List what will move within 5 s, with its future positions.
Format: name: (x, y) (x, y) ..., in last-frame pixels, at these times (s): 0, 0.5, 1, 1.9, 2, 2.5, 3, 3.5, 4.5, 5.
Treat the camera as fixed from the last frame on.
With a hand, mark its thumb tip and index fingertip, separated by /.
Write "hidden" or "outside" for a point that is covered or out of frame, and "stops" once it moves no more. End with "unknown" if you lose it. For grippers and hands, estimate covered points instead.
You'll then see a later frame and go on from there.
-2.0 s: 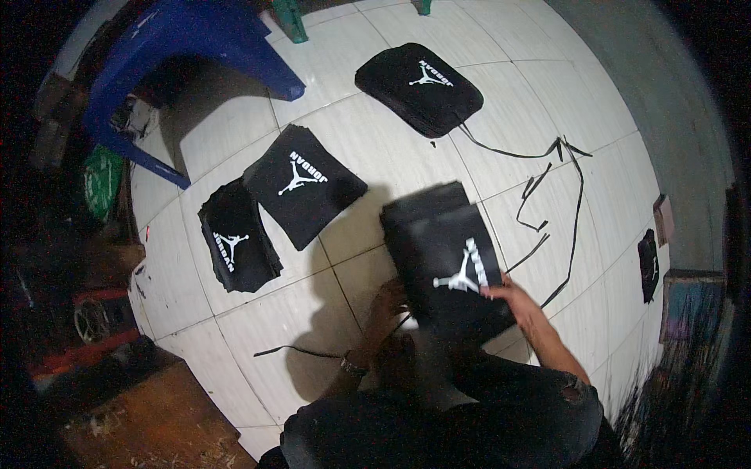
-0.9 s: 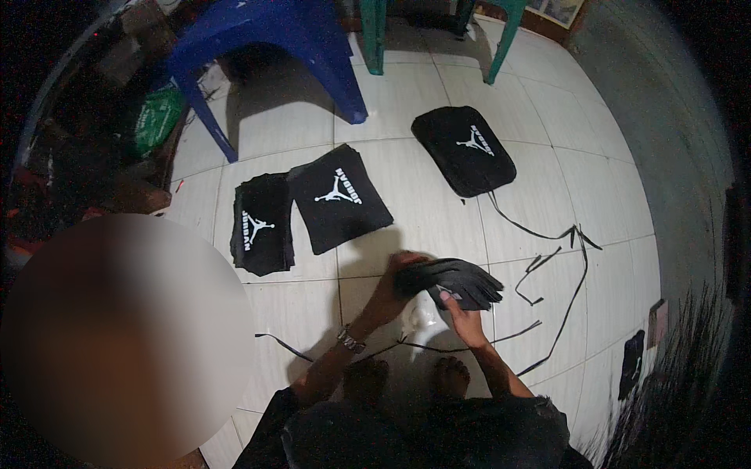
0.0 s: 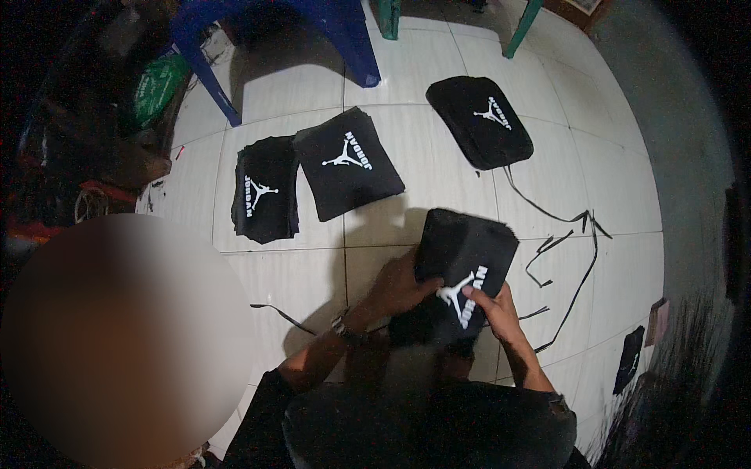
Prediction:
stack of black Jordan-print fabric panels: (455, 281) (429, 296) (430, 293) (430, 293) (430, 293) (430, 293) (430, 293) (430, 293) (435, 291) (429, 288)
long black fabric strip: (378, 332) (378, 332) (382, 291) stops
single black Jordan-print fabric panel: (455, 285) (427, 300) (430, 294) (427, 296) (434, 296) (564, 309) (562, 292) (550, 292) hidden hidden
single black Jordan-print fabric panel: hidden hidden hidden hidden hidden (429, 294) (427, 294) (337, 246) hidden hidden
left hand: (434, 282)/(427, 258) (420, 292)/(410, 274) (360, 306)/(355, 297) (376, 274)/(369, 261) (394, 286)/(384, 274) (406, 294)/(386, 285) (395, 292)/(381, 283) (304, 256)/(299, 250) (415, 291)/(399, 265) (416, 348)/(433, 308)
right hand: (465, 292)/(466, 281) (438, 298)/(440, 293) (479, 315)/(481, 306) (456, 309)/(462, 315) (468, 309)/(470, 316) (559, 312)/(557, 304) (560, 303)/(552, 298) (545, 299)/(536, 291) (466, 296)/(472, 284) (458, 257)/(462, 242)

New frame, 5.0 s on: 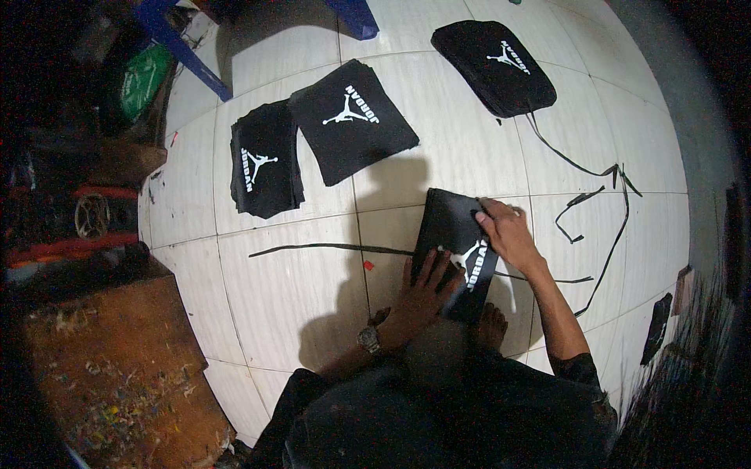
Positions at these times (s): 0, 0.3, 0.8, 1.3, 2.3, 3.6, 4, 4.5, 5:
long black fabric strip: (406, 252) (406, 252) (405, 254) (464, 304) (467, 275) (453, 262) (454, 266) (486, 277) (483, 264)
left hand: (442, 319)/(460, 274) (437, 301)/(447, 265) (379, 260)/(375, 254) (422, 311)/(430, 299) (467, 289)/(469, 273) (409, 230)/(404, 245) (397, 235)/(394, 246) (492, 252)/(493, 246) (467, 283)/(475, 283)
right hand: (484, 215)/(487, 198) (509, 214)/(506, 202) (514, 281)/(517, 279) (512, 288)/(490, 298) (480, 286)/(481, 284) (478, 277)/(486, 270) (480, 278)/(491, 282) (478, 280)/(469, 288) (479, 281)/(473, 288)

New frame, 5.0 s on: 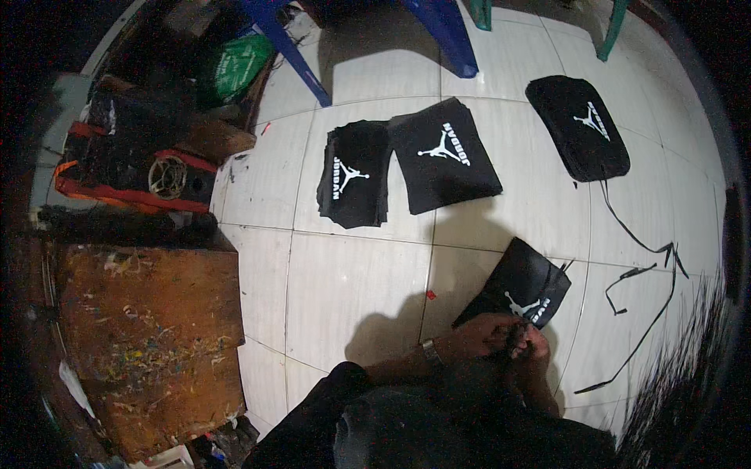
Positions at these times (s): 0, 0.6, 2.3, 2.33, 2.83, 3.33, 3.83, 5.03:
stack of black Jordan-print fabric panels: (518, 293) (518, 293) (510, 298) (511, 293) (510, 280) stops
long black fabric strip: (532, 317) (525, 319) (517, 303) (518, 299) (521, 293) (515, 300) (518, 284) (515, 285)
left hand: (513, 331)/(519, 333) (507, 342)/(517, 332) (463, 299)/(460, 294) (461, 294)/(459, 290) (468, 282)/(464, 270) (502, 324)/(505, 313) (496, 298)/(501, 288) (508, 288)/(503, 276)
right hand: (524, 331)/(517, 337) (522, 339)/(513, 345) (534, 316)/(535, 305) (537, 311)/(538, 298) (543, 323)/(549, 310) (509, 333)/(508, 328) (545, 287)/(542, 275) (525, 305)/(526, 293)

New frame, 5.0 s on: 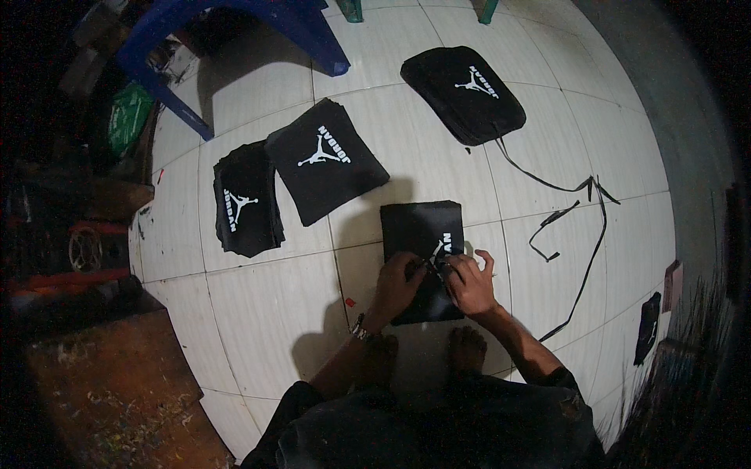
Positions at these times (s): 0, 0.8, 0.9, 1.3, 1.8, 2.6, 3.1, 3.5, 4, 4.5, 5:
stack of black Jordan-print fabric panels: (424, 258) (424, 258) (424, 258) (425, 265) (424, 269) (416, 314) (415, 304) (413, 304) (405, 298) (412, 299) (399, 266)
long black fabric strip: (432, 265) (429, 262) (430, 262) (431, 263) (431, 269) (440, 309) (416, 305) (414, 302) (413, 298) (420, 305) (455, 263)
left hand: (424, 269)/(416, 259) (421, 205)/(418, 209) (423, 192)/(418, 195) (424, 194)/(419, 193) (427, 204)/(418, 203) (386, 352)/(403, 344) (384, 359)/(381, 340) (362, 348)/(359, 349) (333, 330)/(325, 324) (372, 315)/(362, 297) (351, 318)/(364, 302)
right hand: (450, 281)/(446, 269) (443, 334)/(440, 321) (432, 355)/(434, 345) (421, 339)/(420, 338) (426, 334)/(424, 331) (456, 262)/(451, 260) (436, 300)/(432, 294) (433, 305)/(432, 302) (457, 279)/(455, 276) (439, 279)/(434, 253) (492, 298)/(482, 284)

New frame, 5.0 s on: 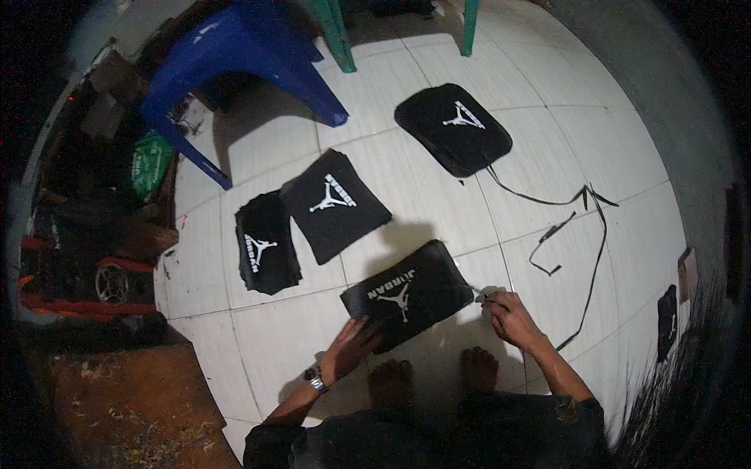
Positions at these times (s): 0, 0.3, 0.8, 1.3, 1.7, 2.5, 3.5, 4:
stack of black Jordan-print fabric panels: (407, 295) (406, 295) (401, 295) (422, 287) (437, 284) (442, 303) (436, 293) (436, 293)
long black fabric strip: (452, 285) (440, 293) (419, 286) (419, 286) (437, 277) (437, 295) (448, 291) (447, 298)
left hand: (366, 346)/(377, 330) (384, 322)/(380, 314) (376, 318)/(361, 310) (388, 305)/(378, 299) (406, 293)/(384, 289) (407, 328)/(396, 307) (430, 328)/(419, 318) (444, 311)/(441, 313)
right hand: (497, 316)/(486, 305) (512, 274)/(513, 268) (437, 297)/(443, 284) (450, 252)/(461, 247) (463, 262)/(481, 254) (479, 314)/(486, 288) (488, 313)/(495, 304) (457, 336)/(454, 331)

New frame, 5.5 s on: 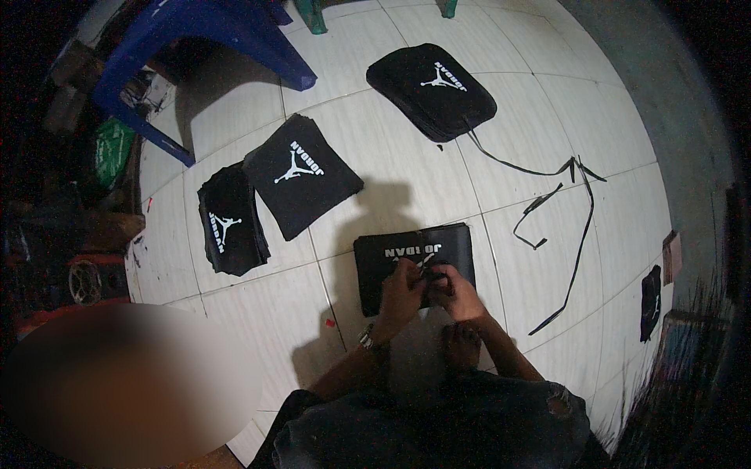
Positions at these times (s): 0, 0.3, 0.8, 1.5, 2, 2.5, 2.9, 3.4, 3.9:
long black fabric strip: (426, 271) (435, 276) (428, 276) (415, 269) (427, 271) (427, 284) (423, 291) (426, 274) (427, 289)
left hand: (421, 281)/(412, 267) (425, 287)/(423, 273) (353, 277)/(341, 266) (406, 285)/(407, 271) (395, 286)/(391, 269) (408, 321)/(406, 313) (391, 366)/(390, 360) (416, 283)/(411, 282) (422, 291)/(416, 290)
right hand: (441, 287)/(437, 275) (455, 283)/(448, 274) (490, 247)/(495, 237) (420, 265)/(424, 249) (470, 264)/(467, 264) (438, 283)/(445, 287) (458, 275)/(451, 278) (427, 292)/(428, 301) (431, 290)/(429, 303)

